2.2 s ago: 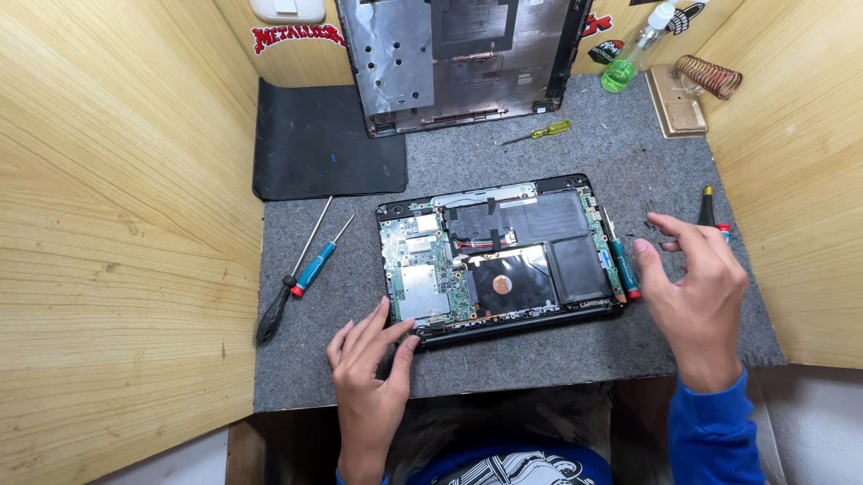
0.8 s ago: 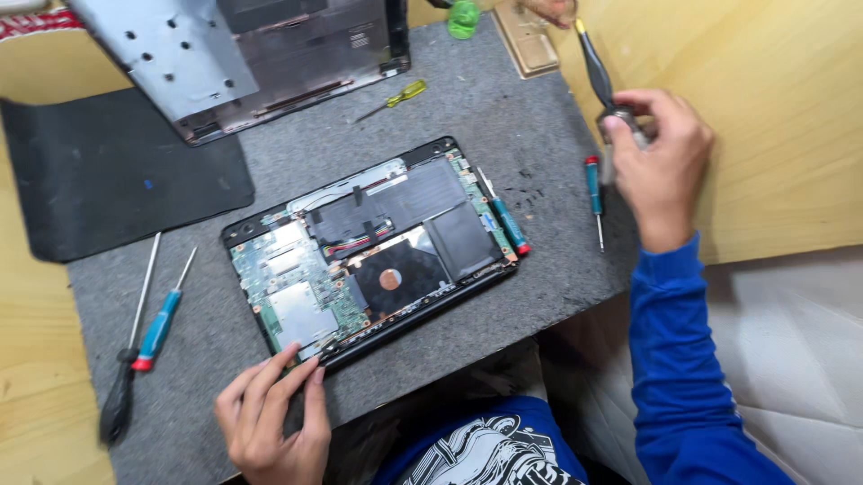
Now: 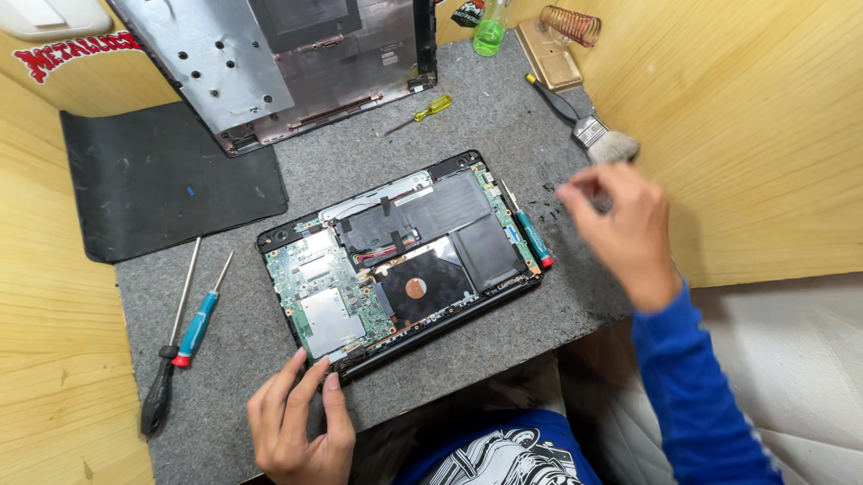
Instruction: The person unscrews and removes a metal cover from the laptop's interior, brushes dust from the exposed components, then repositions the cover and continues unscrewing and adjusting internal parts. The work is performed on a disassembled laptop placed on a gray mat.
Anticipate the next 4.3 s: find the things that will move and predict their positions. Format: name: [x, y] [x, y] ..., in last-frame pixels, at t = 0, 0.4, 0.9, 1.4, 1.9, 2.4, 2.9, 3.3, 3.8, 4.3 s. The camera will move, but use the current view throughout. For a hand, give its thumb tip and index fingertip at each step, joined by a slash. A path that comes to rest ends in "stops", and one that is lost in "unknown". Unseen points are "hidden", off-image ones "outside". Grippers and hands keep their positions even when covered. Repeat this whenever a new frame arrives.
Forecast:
teal precision screwdriver with red cap: [531, 234] [532, 241] [457, 262] [383, 249] [396, 240] [399, 238] [391, 292] [391, 299] [381, 316] [391, 322]
left hand: [324, 368]/[324, 361] [347, 371]/[333, 345] [335, 373]/[327, 365] [354, 357]/[344, 342] [339, 349]/[339, 342] [349, 383]/[353, 377] [373, 391]/[382, 384] [373, 393]/[377, 383] [366, 363]/[347, 312] [399, 322]/[394, 314]
right hand: [562, 191]/[573, 188] [541, 261]/[554, 257] [487, 238]/[480, 227] [378, 280]/[378, 241] [386, 260]/[389, 245] [386, 257]/[386, 245] [375, 321]/[380, 305] [375, 327]/[381, 313] [368, 342]/[369, 332] [380, 328]/[404, 318]

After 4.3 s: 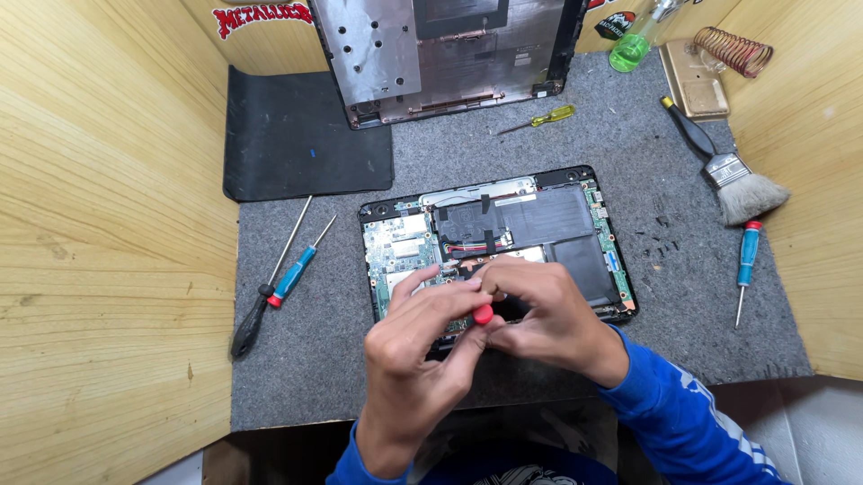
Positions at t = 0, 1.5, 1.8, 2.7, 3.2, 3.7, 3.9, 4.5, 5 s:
teal precision screwdriver with red cap: [483, 314] [448, 326] [450, 332] [491, 321] [466, 309] [488, 296] [484, 294] [525, 286] [525, 289]
left hand: [492, 316]/[490, 307] [472, 326]/[433, 346] [466, 336]/[456, 294] [496, 334]/[497, 288] [477, 318]/[481, 284] [483, 306]/[489, 282] [499, 303]/[480, 282] [458, 346]/[462, 343] [346, 353]/[348, 359]
right hand: [466, 318]/[491, 315] [449, 328]/[464, 323] [475, 325]/[464, 320] [481, 324]/[473, 330] [475, 318]/[468, 309] [473, 312]/[466, 303] [479, 308]/[484, 311] [492, 304]/[497, 286] [493, 303]/[497, 285]

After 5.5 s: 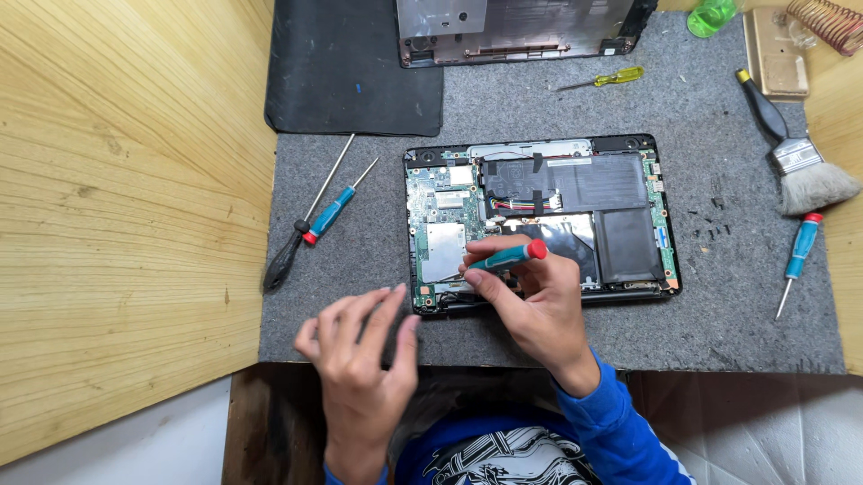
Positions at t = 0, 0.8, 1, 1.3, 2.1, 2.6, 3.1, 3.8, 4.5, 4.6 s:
teal precision screwdriver with red cap: [498, 260] [518, 208] [498, 239] [479, 250] [470, 261] [453, 263] [453, 269] [412, 302] [461, 255] [464, 253]
left hand: [413, 316]/[405, 291] [476, 317]/[470, 299] [475, 314]/[473, 301] [475, 320]/[475, 302] [386, 289]/[392, 274] [473, 262]/[486, 245] [458, 280]/[475, 236] [454, 293]/[464, 244] [488, 255]/[476, 249] [493, 253]/[478, 248]
right hand: [468, 273]/[470, 247] [492, 233]/[499, 198] [473, 259]/[480, 229] [455, 271]/[459, 247] [452, 274]/[454, 257] [455, 269]/[449, 264] [458, 281]/[454, 280] [446, 295]/[435, 296] [437, 270]/[464, 284] [440, 271]/[469, 284]

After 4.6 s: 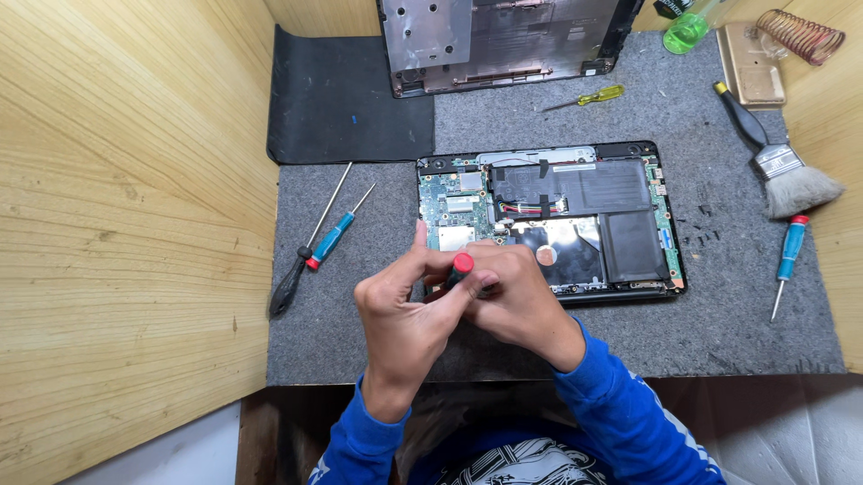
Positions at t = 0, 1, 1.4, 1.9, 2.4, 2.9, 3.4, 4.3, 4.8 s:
teal precision screwdriver with red cap: [457, 272] [512, 253] [477, 280] [476, 283] [479, 277] [440, 281] [594, 235] [604, 285] [608, 283]
left hand: [484, 271]/[469, 267] [498, 344]/[481, 319] [531, 356]/[497, 316] [421, 347]/[423, 334] [387, 317]/[391, 306] [432, 307]/[430, 251] [382, 311]/[373, 288] [389, 308]/[391, 290] [385, 308]/[383, 298]
right hand: [436, 290]/[464, 302] [474, 275]/[493, 241] [444, 300]/[453, 280] [447, 301]/[454, 290] [447, 292]/[461, 279] [438, 293]/[445, 290] [549, 247]/[563, 235] [559, 284]/[573, 277] [565, 279]/[579, 273]

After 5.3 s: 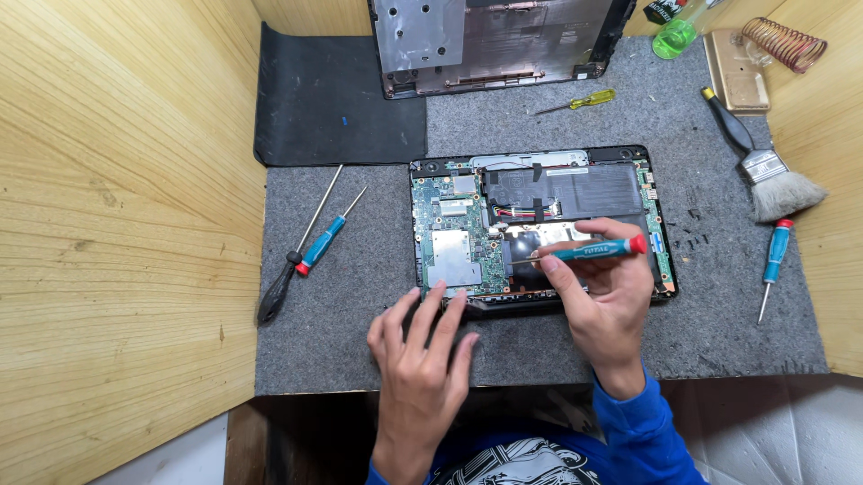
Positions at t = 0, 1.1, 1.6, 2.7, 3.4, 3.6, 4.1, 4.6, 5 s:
teal precision screwdriver with red cap: [588, 251] [473, 288] [470, 365] [495, 295] [450, 291] [452, 299] [432, 271] [554, 211] [547, 241]
left hand: [474, 335]/[462, 294] [467, 358]/[462, 328] [459, 364]/[461, 346] [489, 366]/[476, 322] [443, 321]/[433, 262] [454, 305]/[461, 275] [440, 273]/[424, 272] [419, 273]/[399, 230] [475, 311]/[432, 242]
right hand: [544, 258]/[579, 230] [448, 301]/[458, 289] [465, 368]/[474, 363] [458, 304]/[496, 273] [450, 303]/[452, 305] [463, 317]/[465, 308] [452, 288]/[455, 287] [520, 232]/[520, 207] [514, 259]/[542, 214]

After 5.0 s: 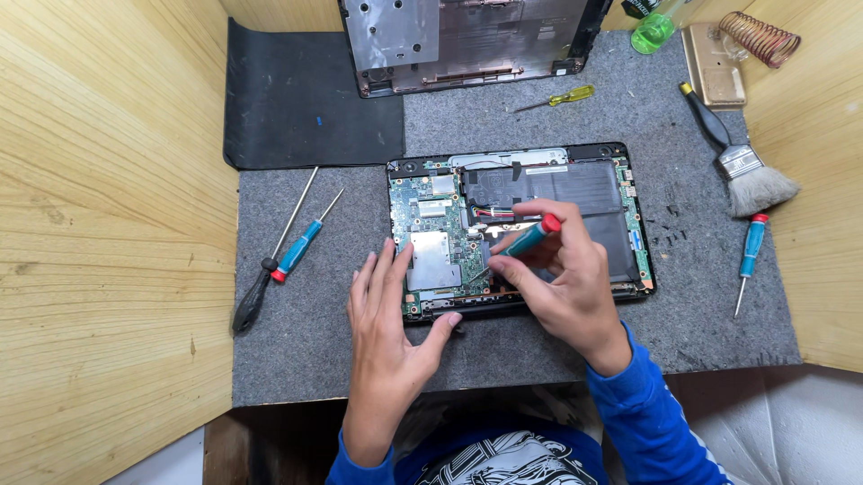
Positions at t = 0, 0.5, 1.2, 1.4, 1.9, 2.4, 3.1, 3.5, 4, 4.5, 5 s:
teal precision screwdriver with red cap: [523, 242] [521, 215] [518, 216] [509, 204] [510, 199] [508, 204] [509, 208] [507, 206] [503, 210] [495, 211] [509, 211]
left hand: [454, 314]/[409, 246] [448, 322]/[407, 252] [421, 288]/[393, 229] [440, 305]/[431, 233] [445, 299]/[422, 237] [446, 295]/[426, 240] [509, 168]/[527, 156] [518, 216]/[543, 178] [511, 224]/[515, 214] [511, 228]/[485, 215] [505, 211]/[538, 191]
right hand: [491, 262]/[518, 215] [495, 223]/[504, 208] [495, 221]/[504, 211] [484, 217]/[490, 203] [488, 215]/[495, 202] [488, 214]/[493, 204] [484, 220]/[490, 209] [494, 221]/[500, 219] [484, 221]/[507, 232] [480, 220]/[495, 220] [490, 227]/[488, 231]

